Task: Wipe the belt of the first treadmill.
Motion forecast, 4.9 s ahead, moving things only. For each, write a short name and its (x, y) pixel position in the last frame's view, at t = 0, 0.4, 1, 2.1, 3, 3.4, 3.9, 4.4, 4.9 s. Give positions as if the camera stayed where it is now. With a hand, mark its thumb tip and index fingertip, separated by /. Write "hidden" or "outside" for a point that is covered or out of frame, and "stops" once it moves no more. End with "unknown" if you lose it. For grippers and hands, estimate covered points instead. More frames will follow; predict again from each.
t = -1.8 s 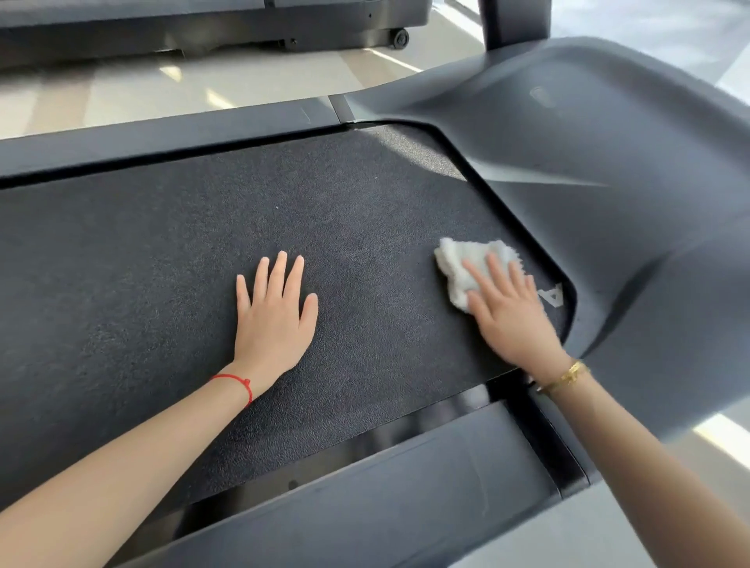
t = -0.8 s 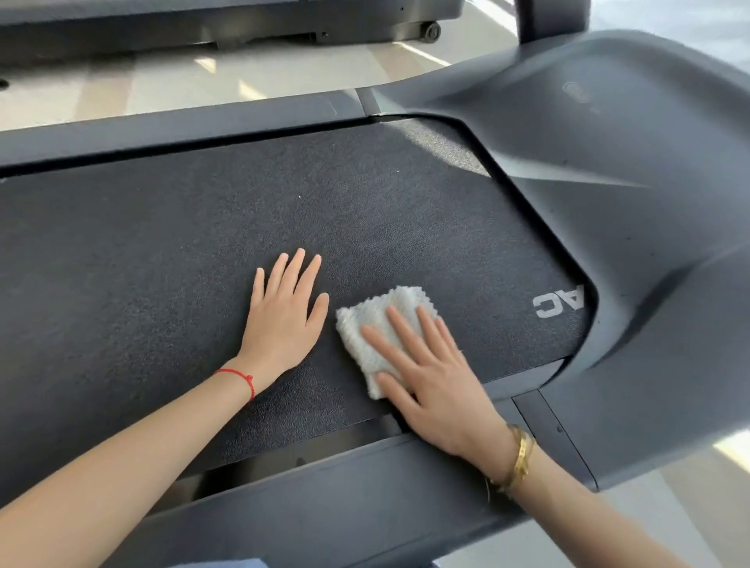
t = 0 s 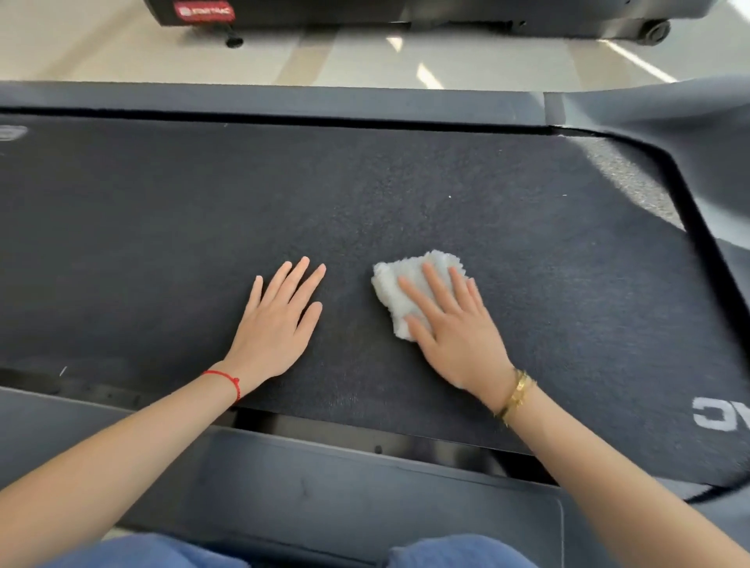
white cleaning cloth: (421, 294) (346, 281) (331, 282) (286, 344) (310, 302) (240, 278) (281, 248) (305, 265) (223, 239)
left hand: (314, 302)/(317, 264) (272, 287)/(276, 249) (261, 285)/(268, 248) (259, 290)/(265, 252) (196, 289)/(204, 254) (188, 291)/(194, 253) (190, 288)/(194, 250) (143, 302)/(150, 265) (70, 279)/(82, 246)
right hand: (414, 315)/(408, 277) (334, 304)/(328, 269) (320, 302)/(325, 267) (267, 369)/(276, 322) (301, 320)/(308, 282) (227, 298)/(228, 262) (269, 264)/(271, 233) (285, 282)/(293, 248) (208, 253)/(217, 224)

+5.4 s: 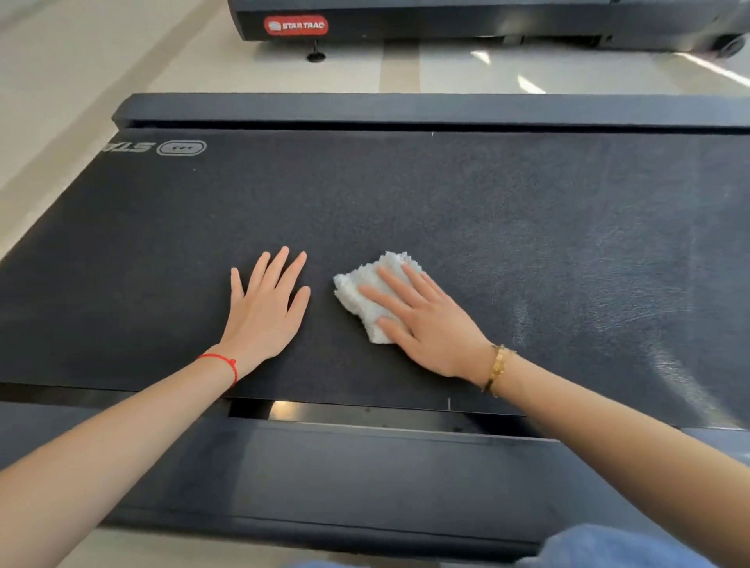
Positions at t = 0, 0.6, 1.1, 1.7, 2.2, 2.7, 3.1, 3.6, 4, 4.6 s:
white cleaning cloth: (380, 295) (328, 272) (261, 272) (207, 234) (186, 178) (299, 175) (323, 210) (287, 287) (406, 274) (425, 348)
left hand: (302, 288)/(298, 252) (243, 295)/(237, 258) (198, 295)/(185, 261) (198, 294)/(186, 263) (198, 292)/(185, 260) (199, 294)/(185, 259) (200, 294)/(185, 261) (200, 296)/(187, 263) (208, 304)/(189, 270) (277, 309)/(267, 271)
right hand: (384, 318)/(368, 284) (322, 291)/(312, 258) (254, 297)/(240, 265) (202, 254)/(187, 228) (175, 191)/(167, 175) (287, 189)/(284, 169) (321, 222)/(312, 197) (283, 313)/(270, 280) (390, 297)/(391, 260) (413, 376)/(410, 326)

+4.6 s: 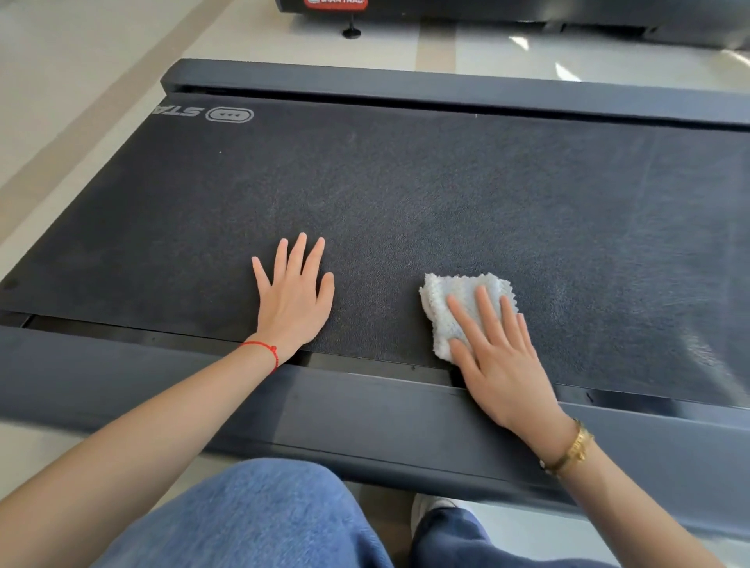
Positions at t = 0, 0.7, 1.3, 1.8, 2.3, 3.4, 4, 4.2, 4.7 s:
white cleaning cloth: (468, 316) (368, 242) (313, 292) (290, 226) (238, 246) (198, 157) (184, 135) (187, 168) (202, 257)
left hand: (325, 273)/(317, 237) (280, 273)/(277, 239) (218, 289)/(218, 255) (201, 246)/(202, 214) (177, 229)/(178, 198) (140, 231)/(132, 200) stops
right hand: (455, 341)/(455, 296) (360, 258)/(347, 230) (309, 312)/(288, 280) (280, 239)/(272, 211) (217, 265)/(208, 233) (178, 166)/(177, 146) (171, 147)/(165, 126) (183, 177)/(171, 157) (191, 274)/(177, 247)

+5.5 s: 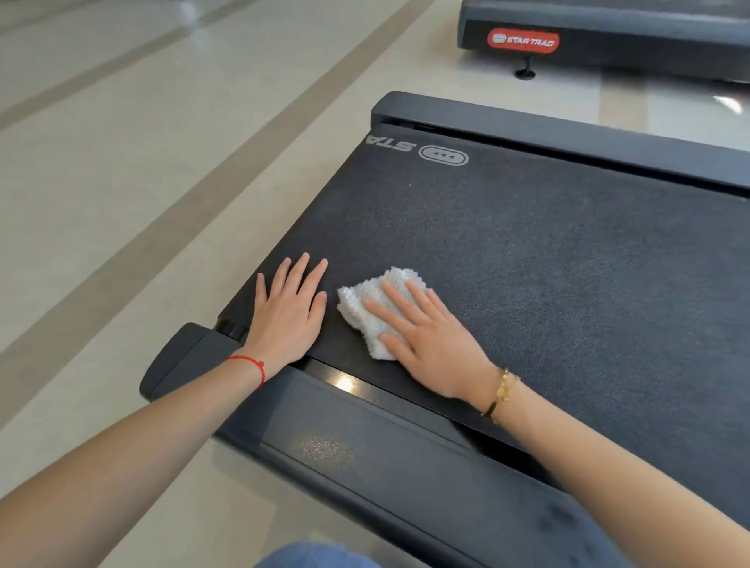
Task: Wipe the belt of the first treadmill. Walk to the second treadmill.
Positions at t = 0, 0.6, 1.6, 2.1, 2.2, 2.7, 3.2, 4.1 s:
white cleaning cloth: (384, 312) (362, 249) (563, 311) (474, 375) (478, 376) (471, 375) (472, 354) hidden
left hand: (318, 292)/(320, 258) (319, 293)/(317, 258) (397, 308)/(399, 270) (413, 319)/(417, 281) (413, 318)/(417, 281) (413, 319)/(417, 282) (392, 320)/(399, 298) unknown
right hand: (386, 333)/(371, 296) (355, 266)/(345, 237) (546, 328)/(552, 291) (499, 380)/(507, 329) (505, 378)/(526, 329) (481, 383)/(499, 358) (478, 358)/(488, 334) unknown

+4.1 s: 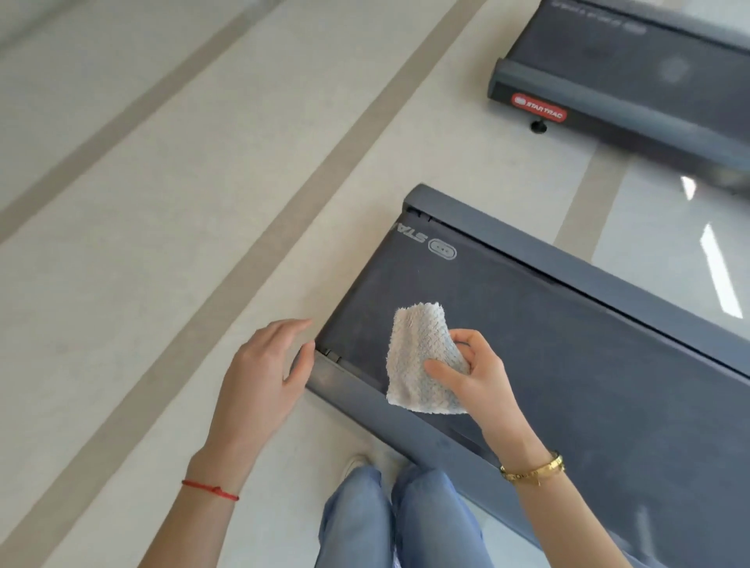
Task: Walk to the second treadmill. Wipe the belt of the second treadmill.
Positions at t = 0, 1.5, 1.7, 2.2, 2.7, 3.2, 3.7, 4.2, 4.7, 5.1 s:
white cleaning cloth: (427, 360) outside outside outside outside outside outside outside (596, 46) (595, 67)
left hand: (305, 348)/(308, 327) outside outside outside outside outside outside outside (575, 28)/(577, 26) (563, 51)/(566, 44)
right hand: (426, 364)/(438, 342) outside/(2, 10) outside outside outside outside outside outside (596, 48)/(601, 46) (592, 71)/(601, 62)

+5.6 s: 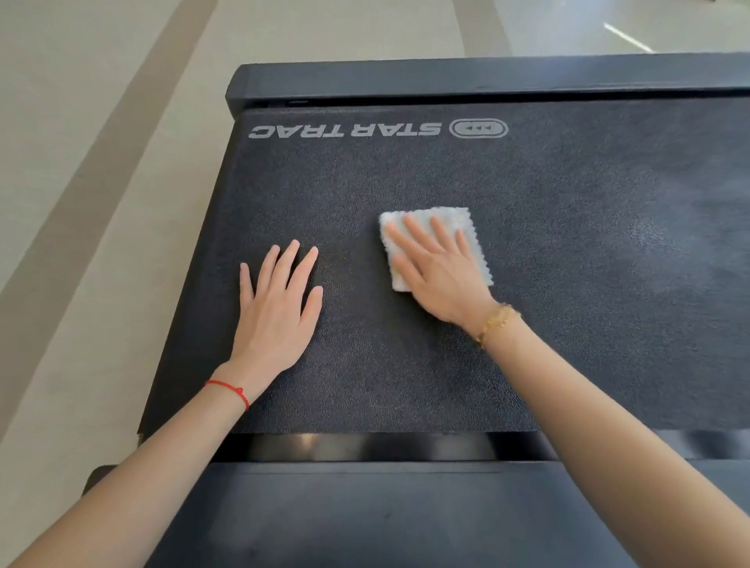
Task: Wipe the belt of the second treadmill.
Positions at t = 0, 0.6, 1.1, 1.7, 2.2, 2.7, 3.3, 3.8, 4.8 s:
white cleaning cloth: (434, 249) (407, 253) (375, 242) (299, 165) (272, 133) (343, 145) (355, 205) (349, 230) (400, 315)
left hand: (315, 287)/(310, 248) (310, 286)/(305, 249) (258, 252)/(254, 219) (257, 250)/(251, 217) (256, 248)/(252, 214) (257, 251)/(252, 217) (238, 267)/(239, 233) (217, 307)/(219, 271) (231, 302)/(229, 267)
right hand: (399, 256)/(391, 224) (382, 265)/(370, 230) (352, 255)/(341, 221) (270, 170)/(267, 144) (242, 138)/(240, 118) (323, 152)/(316, 131) (335, 216)/(325, 187) (331, 240)/(321, 209) (391, 333)/(378, 289)

